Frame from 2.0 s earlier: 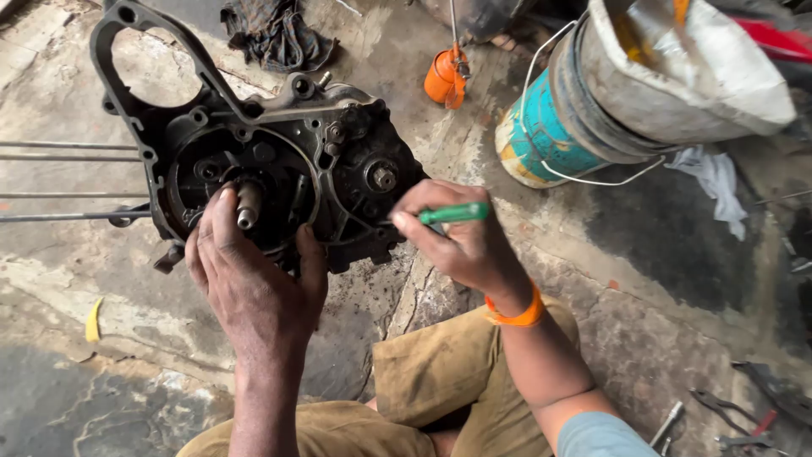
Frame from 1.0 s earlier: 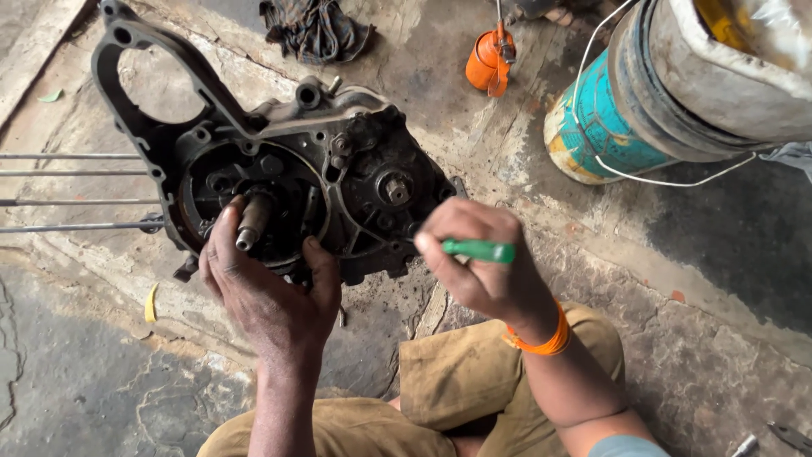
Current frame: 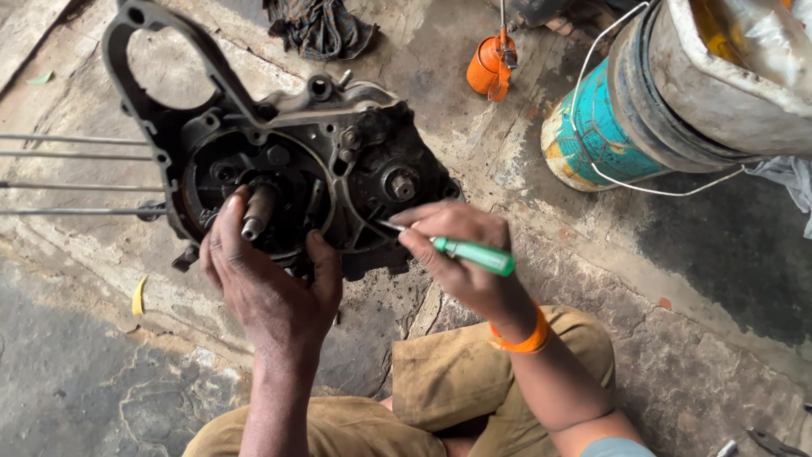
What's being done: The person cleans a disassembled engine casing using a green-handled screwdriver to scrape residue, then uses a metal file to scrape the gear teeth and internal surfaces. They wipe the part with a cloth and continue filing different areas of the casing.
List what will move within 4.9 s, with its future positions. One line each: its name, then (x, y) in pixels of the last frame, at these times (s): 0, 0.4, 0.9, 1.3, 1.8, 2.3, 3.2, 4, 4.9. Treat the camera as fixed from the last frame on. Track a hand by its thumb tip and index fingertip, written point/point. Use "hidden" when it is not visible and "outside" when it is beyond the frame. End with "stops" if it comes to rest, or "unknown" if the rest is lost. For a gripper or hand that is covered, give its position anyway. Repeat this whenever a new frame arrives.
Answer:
black engine casing: (282, 175) (284, 171) (282, 172) (285, 173) (286, 176) (284, 177) (282, 180) (311, 162) (316, 163)
green-handled screwdriver: (448, 246) (462, 254) (474, 251) (471, 246) (468, 220) (463, 216) (435, 278) (463, 261) (443, 281)
left hand: (305, 238)/(232, 200) (306, 241)/(230, 205) (304, 242)/(229, 211) (306, 240)/(236, 208) (305, 239)/(234, 209) (310, 233)/(236, 201) (292, 231)/(234, 199) (355, 255)/(249, 167) (362, 258)/(256, 173)
right hand: (406, 234)/(419, 241) (427, 243)/(437, 254) (443, 236)/(455, 251) (432, 236)/(447, 246) (424, 230)/(440, 211) (427, 218)/(437, 219) (405, 271)/(405, 255) (445, 238)/(443, 233) (421, 272)/(424, 254)

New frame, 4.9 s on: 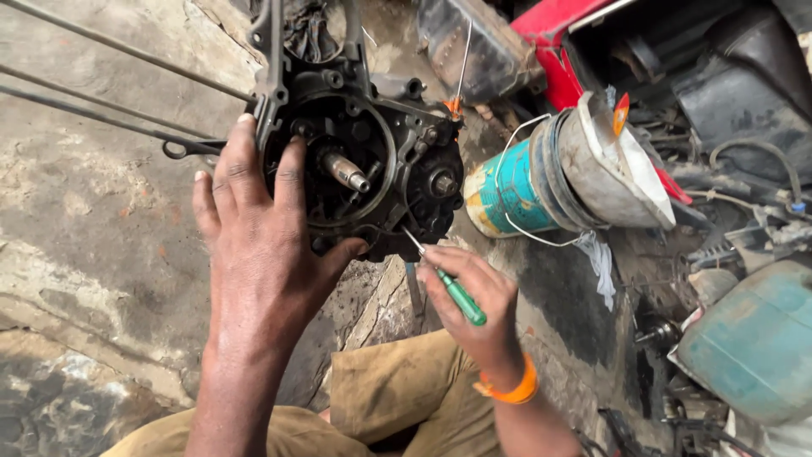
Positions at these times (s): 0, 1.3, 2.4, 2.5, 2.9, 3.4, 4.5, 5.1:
green-handled screwdriver: (445, 278) (437, 273) (446, 277) (446, 277) (453, 271) (453, 262) (452, 214) (454, 223)
right hand: (424, 270)/(431, 254) (435, 285)/(421, 265) (436, 280)/(426, 263) (438, 278)/(427, 259) (437, 267)/(436, 254) (435, 256)/(430, 246) (444, 214)/(456, 201) (445, 220)/(458, 213)

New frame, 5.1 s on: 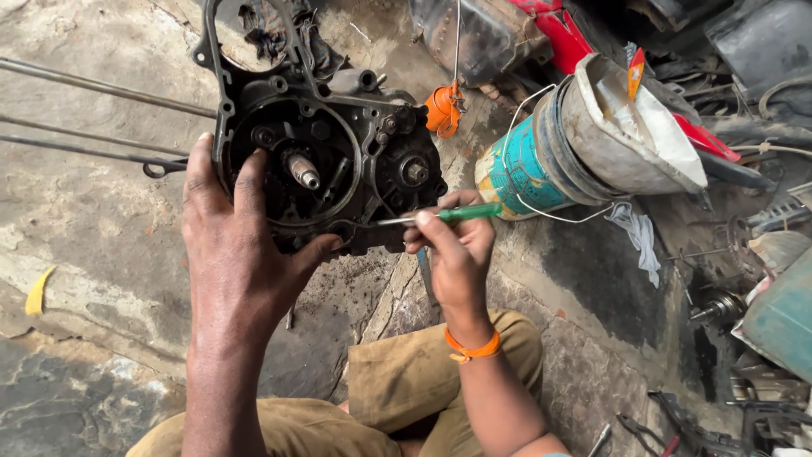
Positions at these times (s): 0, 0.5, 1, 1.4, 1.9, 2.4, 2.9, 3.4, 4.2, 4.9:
green-handled screwdriver: (438, 216) (440, 221) (442, 232) (423, 247) (429, 226) (434, 223) (428, 232) (425, 232) (430, 237) (463, 246)
right hand: (427, 213)/(442, 205) (424, 217)/(441, 212) (424, 224)/(429, 224) (400, 236)/(405, 234) (402, 221)/(411, 220) (409, 220)/(415, 220) (403, 228)/(408, 230) (403, 227)/(409, 229) (414, 233)/(420, 237) (448, 246)/(456, 247)

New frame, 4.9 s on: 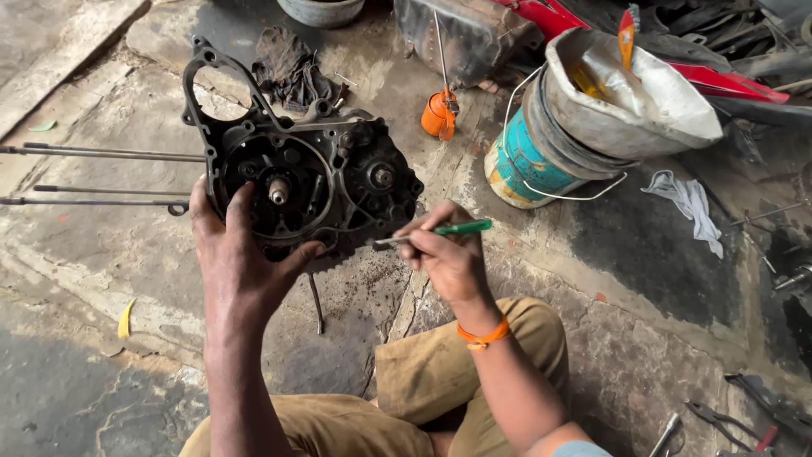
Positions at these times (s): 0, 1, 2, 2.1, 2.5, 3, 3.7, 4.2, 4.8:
green-handled screwdriver: (434, 232) (403, 276) (383, 295) (385, 294) hidden hidden hidden (374, 394) (374, 394)
flat blue-grey metal file blade: hidden (433, 248) (433, 248) (433, 248) (433, 248) (433, 248) (435, 241) (446, 236) (482, 250)
left hand: (319, 254)/(243, 182) (285, 279)/(213, 285) (336, 312)/(291, 301) (301, 289)/(248, 283) (215, 215)/(167, 205) (220, 228)/(184, 220) (220, 229)/(183, 223) (216, 225)/(185, 219) (254, 220)/(201, 209)
right hand: (419, 234)/(428, 235) (402, 287)/(394, 274) (388, 305)/(381, 288) (392, 301)/(384, 281) (371, 271)/(364, 257) (372, 317)/(365, 308) (439, 268)/(450, 255) (445, 253)/(450, 250) (442, 249)/(442, 245)

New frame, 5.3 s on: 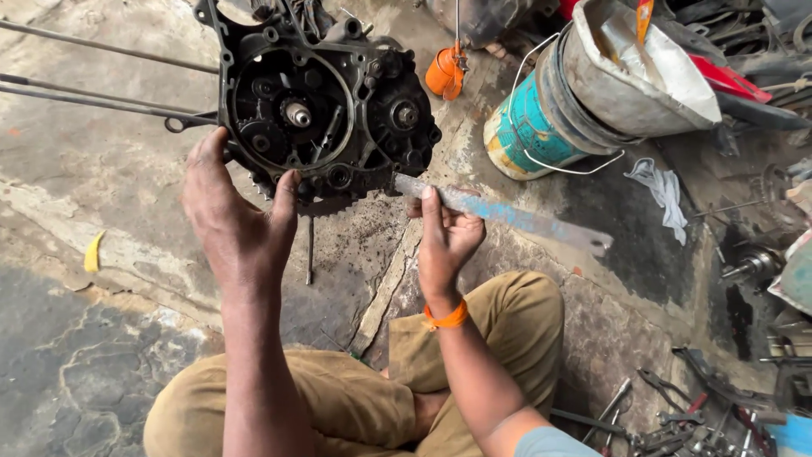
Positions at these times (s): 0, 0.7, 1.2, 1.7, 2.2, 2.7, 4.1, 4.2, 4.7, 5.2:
flat blue-grey metal file blade: (502, 215) (499, 212) (466, 208) (474, 213) (490, 216) (493, 193) (520, 188) (545, 200) (509, 189) (527, 119)
right hand: (438, 190)/(433, 188) (441, 187)/(440, 188) (410, 191)/(400, 190) (400, 190)/(383, 189) (427, 185)/(414, 188) (430, 179)/(422, 179) (425, 178)/(422, 176) (461, 169)/(454, 169) (430, 179)/(431, 172) (422, 162)/(424, 167)

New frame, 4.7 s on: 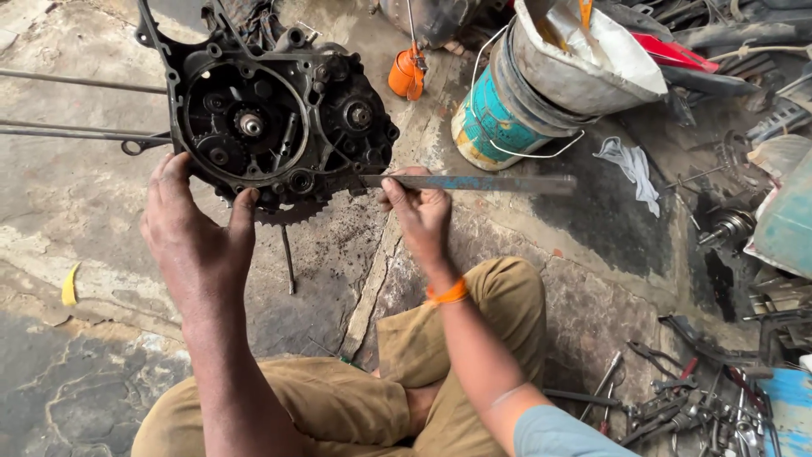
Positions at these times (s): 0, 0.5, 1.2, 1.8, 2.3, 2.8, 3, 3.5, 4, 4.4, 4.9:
flat blue-grey metal file blade: (467, 183) (473, 113) (432, 98) (422, 116) (470, 164) (512, 177) (516, 151) (447, 92) (410, 36) (388, 24) (407, 27)
left hand: (252, 197)/(191, 157) (252, 197)/(190, 155) (252, 197)/(194, 160) (251, 200)/(191, 158) (251, 199)/(189, 157) (252, 201)/(199, 158) (256, 202)/(200, 157) (268, 177)/(165, 161) (290, 184)/(192, 152) (295, 182)/(205, 147) (292, 185)/(203, 152)
right hand: (394, 181)/(395, 174) (383, 165)/(386, 170) (376, 169)/(375, 174) (369, 176)/(370, 172) (384, 191)/(383, 195) (426, 175)/(420, 176) (418, 164)/(415, 162) (409, 132)/(408, 135) (380, 90)/(391, 107) (368, 81)/(371, 88) (372, 77)/(374, 79)

